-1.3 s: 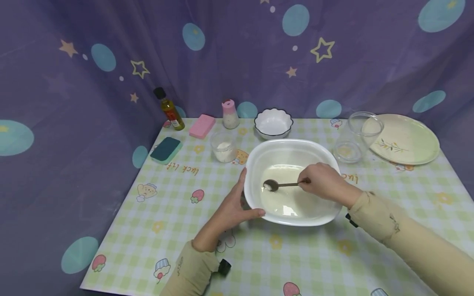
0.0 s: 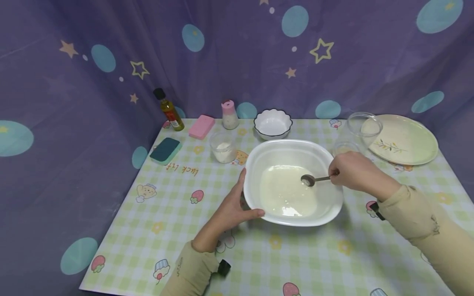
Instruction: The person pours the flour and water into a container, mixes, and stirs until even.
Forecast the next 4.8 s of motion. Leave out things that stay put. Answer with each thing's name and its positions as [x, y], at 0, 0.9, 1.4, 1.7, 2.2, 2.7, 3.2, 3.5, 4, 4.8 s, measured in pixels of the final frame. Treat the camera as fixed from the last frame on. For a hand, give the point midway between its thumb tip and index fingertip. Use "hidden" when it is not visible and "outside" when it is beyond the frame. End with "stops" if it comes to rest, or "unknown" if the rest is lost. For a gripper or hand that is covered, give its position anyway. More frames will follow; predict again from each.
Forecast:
small brown spoon: [318, 179] [291, 193] [283, 181] [287, 173] [299, 173] [315, 175] [304, 195] [291, 198] [279, 189] [299, 168]
right hand: [328, 181] [303, 193] [294, 182] [297, 174] [307, 171] [322, 171] [313, 186] [301, 190] [290, 184] [307, 169]

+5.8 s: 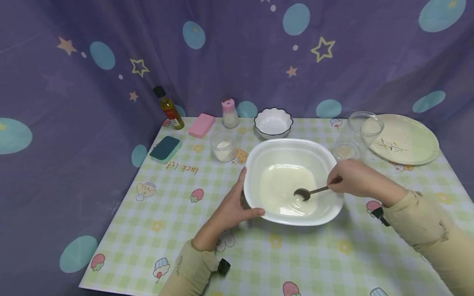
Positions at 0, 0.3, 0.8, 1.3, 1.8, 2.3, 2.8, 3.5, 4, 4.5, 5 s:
small brown spoon: [314, 192] [299, 195] [289, 181] [304, 171] [319, 176] [315, 194] [292, 189] [310, 174] [302, 193] [284, 185] [292, 169]
right hand: [324, 189] [312, 194] [300, 183] [311, 173] [328, 180] [324, 194] [304, 191] [318, 178] [313, 193] [295, 186] [301, 173]

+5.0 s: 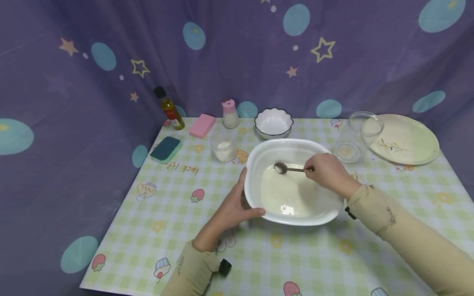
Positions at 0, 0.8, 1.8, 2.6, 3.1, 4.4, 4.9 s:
small brown spoon: [293, 169] [309, 185] [282, 185] [306, 179] [311, 192] [290, 168] [306, 168]
right hand: [302, 172] [319, 188] [293, 187] [317, 183] [322, 194] [299, 170] [312, 168]

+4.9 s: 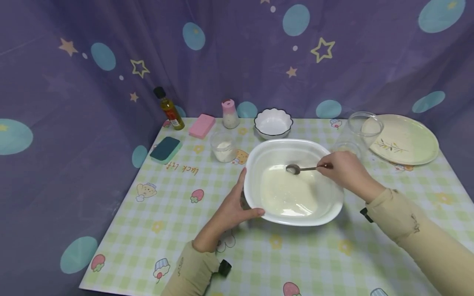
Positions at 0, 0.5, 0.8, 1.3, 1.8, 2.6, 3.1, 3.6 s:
small brown spoon: [305, 169] [310, 168] [310, 171] [313, 175] [321, 176] [331, 169] [355, 165] hidden
right hand: [312, 168] [318, 172] [320, 174] [324, 173] [335, 172] [345, 182] [364, 183] unknown

